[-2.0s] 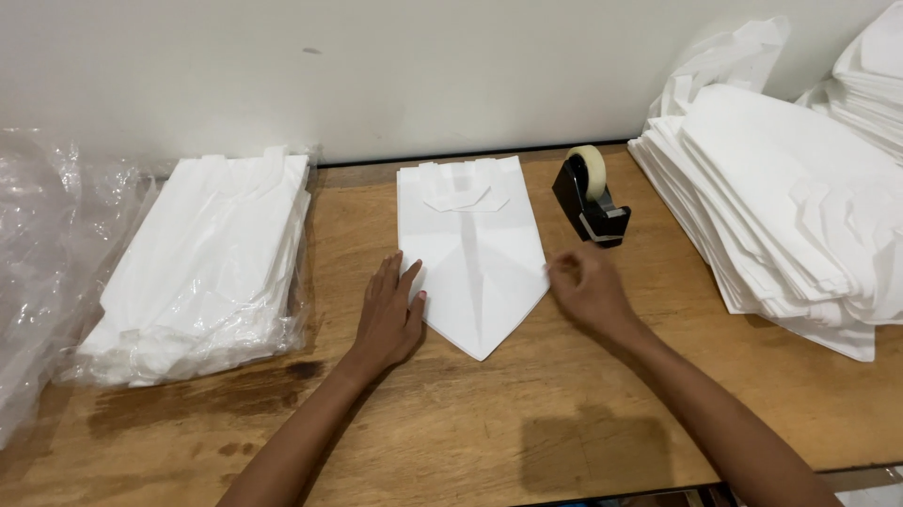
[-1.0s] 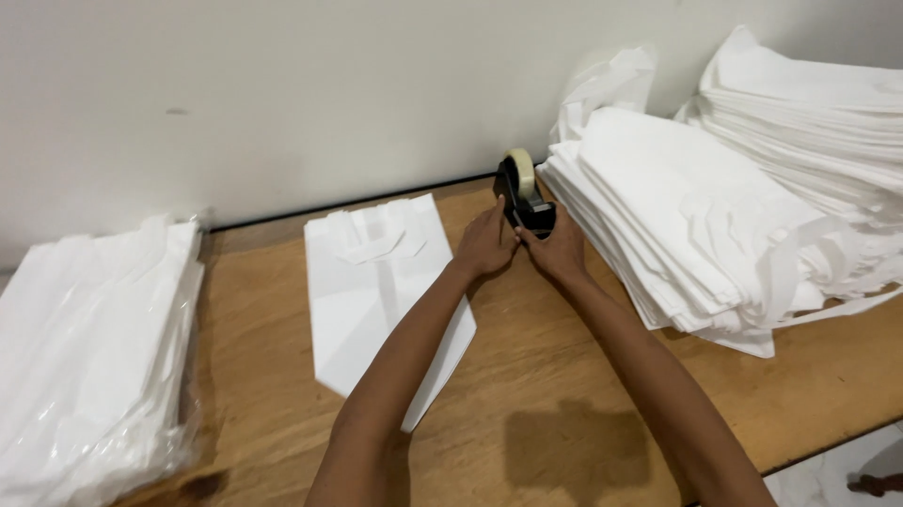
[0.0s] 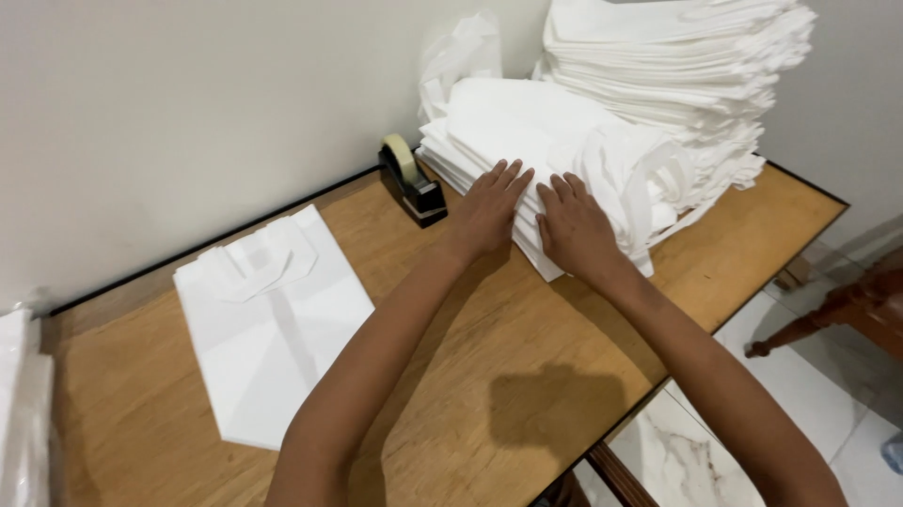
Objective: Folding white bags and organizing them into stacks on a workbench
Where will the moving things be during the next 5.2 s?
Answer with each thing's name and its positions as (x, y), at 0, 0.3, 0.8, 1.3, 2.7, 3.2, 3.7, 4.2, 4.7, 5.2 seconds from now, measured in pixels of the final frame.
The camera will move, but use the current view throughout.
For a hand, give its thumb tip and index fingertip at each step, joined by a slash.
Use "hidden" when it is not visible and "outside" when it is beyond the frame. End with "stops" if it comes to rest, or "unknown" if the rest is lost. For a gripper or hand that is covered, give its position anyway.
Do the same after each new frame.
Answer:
white fabric bag: (543, 141) (536, 148) (377, 196) (258, 347) (252, 365) (260, 359) (271, 348) stops
white fabric bag: hidden hidden (550, 153) (550, 153) (550, 153) (550, 153) (550, 153) (550, 153) (550, 153) (526, 166)
left hand: (510, 213)/(532, 172) (512, 207)/(530, 197) (480, 214)/(471, 193) (199, 296)/(163, 298) (222, 491)/(193, 405) (219, 453)/(215, 413) (204, 449)/(209, 404) (440, 252)/(449, 228) (495, 222)/(511, 182) (442, 224)/(445, 209)
right hand: (541, 216)/(540, 188) (547, 232)/(552, 202) (519, 191)/(501, 187) (307, 245)/(290, 261) (354, 386)/(343, 314) (365, 377)/(348, 322) (374, 374)/(357, 312) (492, 251)/(495, 216) (575, 249)/(568, 211) (548, 249)/(536, 225)

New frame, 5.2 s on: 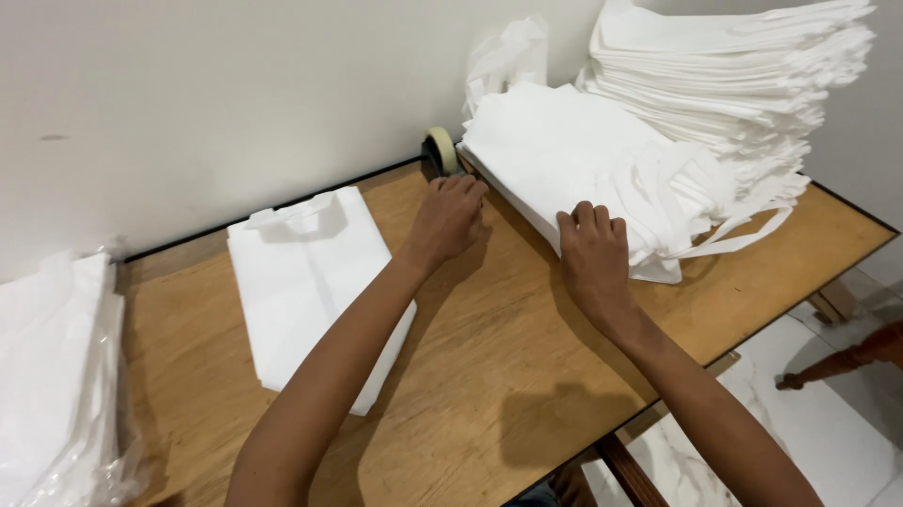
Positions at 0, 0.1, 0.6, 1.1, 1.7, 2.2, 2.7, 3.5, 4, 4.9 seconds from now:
white fabric bag: (562, 166) (558, 165) (415, 236) (291, 183) (290, 300) (304, 308) (302, 310) (312, 308) stops
left hand: (477, 212)/(481, 199) (460, 192)/(459, 181) (291, 213)/(275, 208) (177, 248)/(179, 219) (266, 379)/(253, 435) (241, 343)/(210, 329) (277, 393)/(238, 317) (267, 394)/(255, 346) (290, 315)/(288, 266) (544, 237)/(569, 198)
right hand: (576, 244)/(566, 220) (560, 235)/(551, 217) (484, 245)/(454, 239) (429, 154)/(403, 140) (368, 229)/(330, 196) (349, 309)/(373, 255) (380, 318)/(376, 276) (394, 342)/(382, 291) (443, 263)/(447, 249) (602, 248)/(605, 223)

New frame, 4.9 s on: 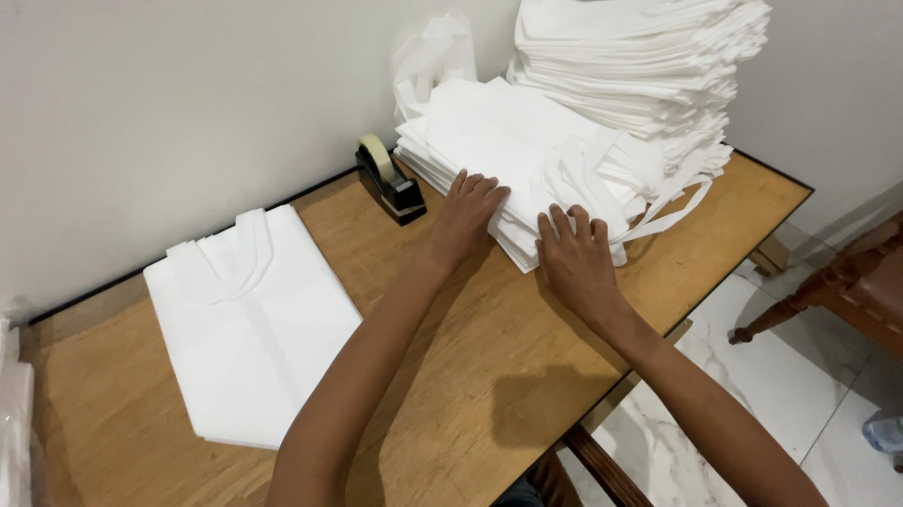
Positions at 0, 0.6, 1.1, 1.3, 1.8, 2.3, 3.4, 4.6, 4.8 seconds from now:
white fabric bag: (515, 152) (467, 179) (362, 331) (318, 383) (239, 315) (269, 329) (258, 333) (247, 326) (247, 326)
left hand: (488, 235)/(507, 194) (464, 212)/(492, 203) (239, 233)/(224, 218) (159, 266)/(207, 277) (91, 276)/(86, 270) (153, 308)/(100, 289) (174, 355)/(150, 351) (484, 227)/(507, 190) (484, 228)/(499, 195)
right hand: (542, 242)/(542, 217) (554, 235)/(543, 208) (451, 238)/(393, 227) (332, 267)/(311, 254) (283, 211)/(274, 190) (299, 276)/(298, 245) (301, 287)/(306, 273) (550, 244)/(555, 213) (556, 253)/(556, 227)

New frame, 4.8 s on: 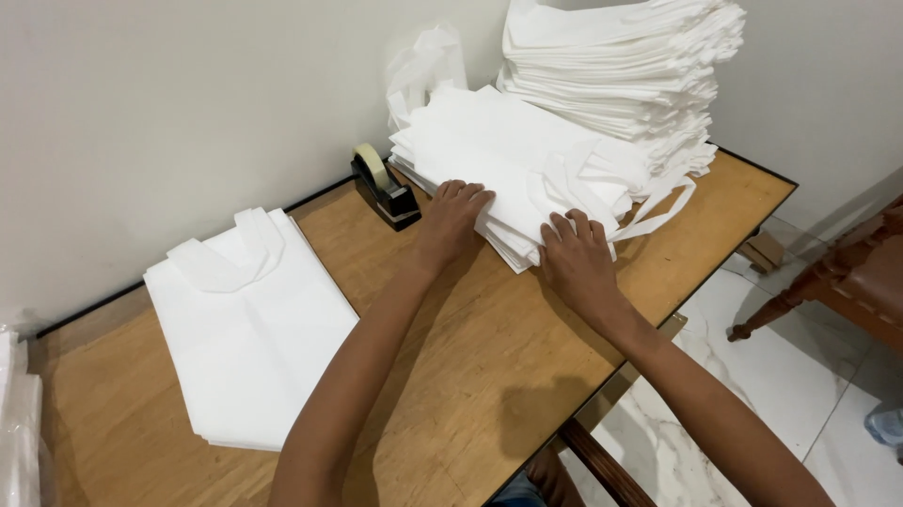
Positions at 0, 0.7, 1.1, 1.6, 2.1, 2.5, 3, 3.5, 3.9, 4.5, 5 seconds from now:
white fabric bag: (508, 158) (433, 250) (339, 301) (263, 318) (273, 329) (265, 333) (267, 333) (237, 324) stops
white fabric bag: hidden (516, 160) (516, 160) (516, 160) (516, 160) (516, 160) (516, 160) (516, 160) (516, 160) (509, 160) (436, 232)
left hand: (476, 229)/(489, 197) (422, 281)/(422, 247) (248, 244)/(252, 235) (146, 317)/(136, 308) (163, 347)/(127, 342) (170, 398)/(142, 365) (163, 373)/(129, 348) (297, 258)/(309, 242) (461, 229)/(466, 196) (489, 233)/(512, 213) (445, 242)/(452, 225)
right hand: (545, 250)/(544, 225) (502, 255)/(479, 218) (381, 244)/(352, 234) (264, 213)/(233, 192) (284, 296)/(301, 274) (314, 315)/(317, 298) (325, 302)/(335, 290) (431, 243)/(432, 220) (529, 237)/(544, 196) (547, 255)/(564, 212) (526, 247)/(496, 219)

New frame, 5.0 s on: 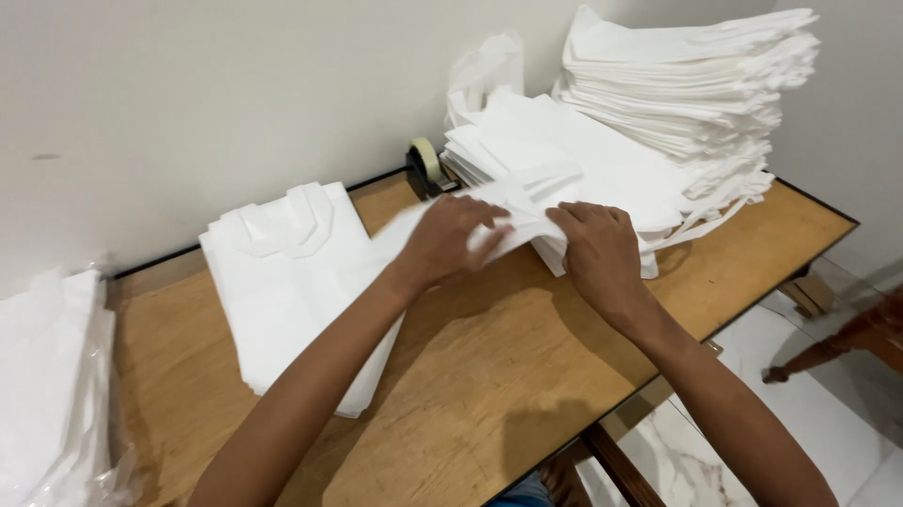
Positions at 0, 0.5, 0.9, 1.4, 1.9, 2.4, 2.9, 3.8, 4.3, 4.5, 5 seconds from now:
white fabric bag: (487, 225) (339, 331) (319, 305) (326, 293) (316, 297) (310, 300) (312, 299) (294, 284) stops
white fabric bag: (593, 162) (593, 162) (593, 162) (593, 162) (593, 162) (593, 162) (593, 162) (593, 162) (593, 162) (573, 167) (537, 190)
left hand: (505, 230)/(511, 216) (304, 203)/(319, 213) (214, 253)/(214, 245) (223, 265)/(198, 254) (254, 341)/(203, 322) (233, 361)/(202, 324) (251, 393)/(219, 325) (383, 246)/(393, 209) (534, 236)/(568, 190) (534, 234)/(563, 201) (535, 234)/(544, 221)
right hand: (577, 246)/(551, 216) (397, 242)/(382, 236) (359, 201)/(333, 191) (353, 262)/(351, 240) (352, 269)/(376, 246) (352, 313)/(369, 262) (389, 333)/(375, 282) (481, 244)/(490, 201) (557, 243)/(608, 196) (560, 247)/(597, 203) (594, 233)/(578, 211)

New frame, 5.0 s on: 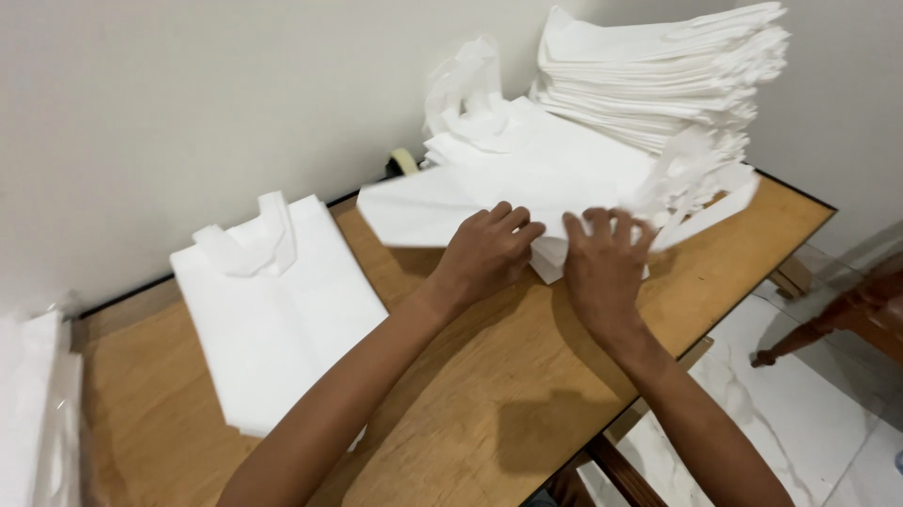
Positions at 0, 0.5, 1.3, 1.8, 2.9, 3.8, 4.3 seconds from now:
white fabric bag: (522, 197) (383, 283) (320, 344) (320, 336) (295, 331) (274, 321) (274, 321)
left hand: (525, 249)/(533, 236) (304, 188)/(287, 169) (188, 288)/(178, 265) (184, 295)/(170, 275) (229, 375)/(196, 348) (402, 233)/(408, 216) (522, 234)/(542, 189)
right hand: (585, 244)/(567, 222) (418, 233)/(403, 231) (315, 228)/(276, 187) (304, 271)/(281, 267) (321, 333)/(331, 272) (482, 245)/(481, 207) (595, 241)/(608, 199)

